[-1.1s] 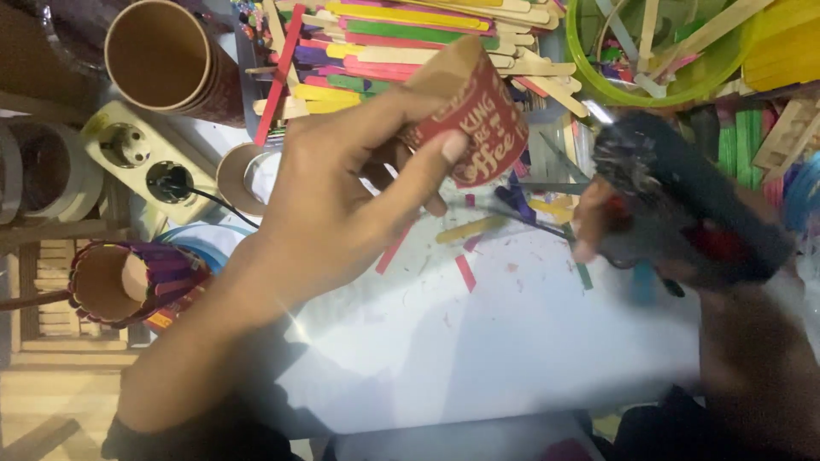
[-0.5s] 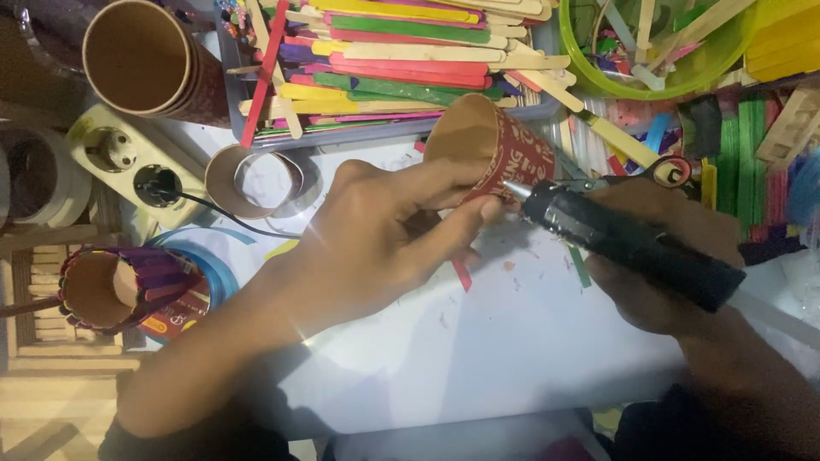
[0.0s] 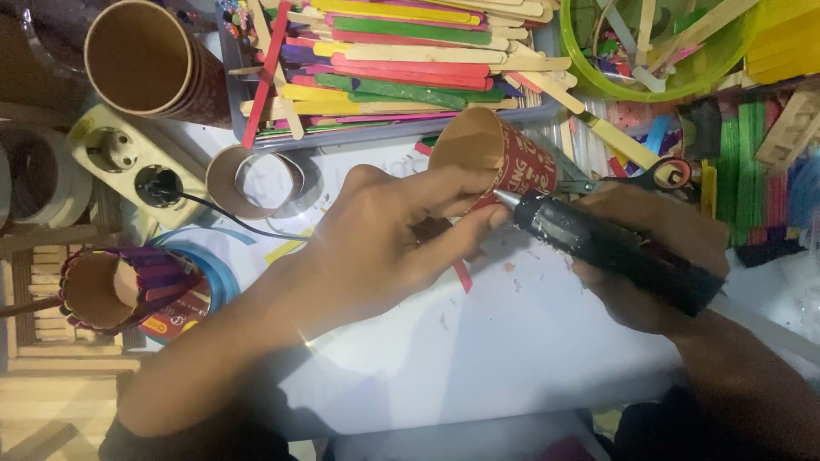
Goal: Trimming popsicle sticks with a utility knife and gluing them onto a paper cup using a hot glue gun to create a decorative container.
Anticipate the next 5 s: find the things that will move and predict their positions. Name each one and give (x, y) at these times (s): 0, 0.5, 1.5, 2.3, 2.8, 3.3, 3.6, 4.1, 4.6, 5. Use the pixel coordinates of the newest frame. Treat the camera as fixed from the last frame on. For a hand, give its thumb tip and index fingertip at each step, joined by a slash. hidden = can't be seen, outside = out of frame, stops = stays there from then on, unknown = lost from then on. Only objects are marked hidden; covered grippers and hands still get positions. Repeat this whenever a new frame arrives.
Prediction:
red printed paper coffee cup: (495, 161) (497, 161) (500, 162) (502, 163) (499, 155) (491, 147) (487, 144) (479, 136) (475, 128) (468, 110)
black hot glue gun: (611, 250) (612, 248) (613, 248) (616, 245) (625, 244) (632, 239) (637, 238) (643, 233) (652, 228) (600, 229)
left hand: (497, 219)/(506, 194) (500, 222)/(507, 205) (500, 224)/(502, 203) (500, 222)/(507, 199) (496, 219)/(505, 188) (488, 211)/(498, 182) (484, 206)/(483, 181) (478, 203)/(479, 176) (475, 197)/(474, 173) (454, 186)/(456, 146)
right hand: (578, 258)/(581, 208) (572, 253)/(572, 224) (571, 252)/(579, 238) (573, 251)/(583, 245) (577, 247)/(587, 239) (582, 246)/(594, 236) (590, 242)/(600, 230) (594, 242)/(610, 229) (597, 244)/(620, 234) (582, 241)/(584, 230)

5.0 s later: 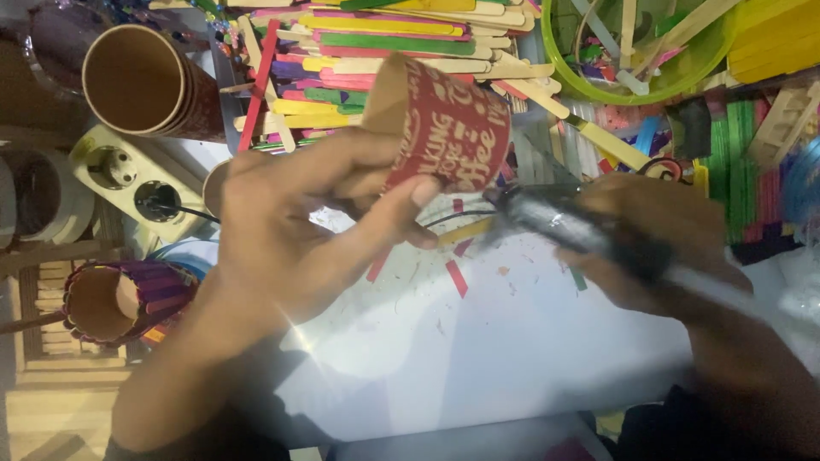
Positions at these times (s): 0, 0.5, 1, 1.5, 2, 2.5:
red printed paper coffee cup: (439, 125) (426, 121) (443, 127) (484, 159) (504, 181) (510, 185)
black hot glue gun: (583, 233) (465, 315) stops
trimmed yellow popsicle stick: (464, 232) (464, 232) (517, 225) (576, 218) (552, 231) (536, 214)
left hand: (428, 199)/(431, 159) (419, 193)/(418, 156) (442, 209)/(442, 159) (478, 218)/(488, 187) (500, 240)/(512, 201) (507, 243)/(515, 205)
right hand: (571, 244)/(574, 233) (500, 308)/(461, 286) (497, 245)/(498, 235) (577, 254)/(603, 236) (566, 233)/(594, 225) (543, 230)/(575, 212)

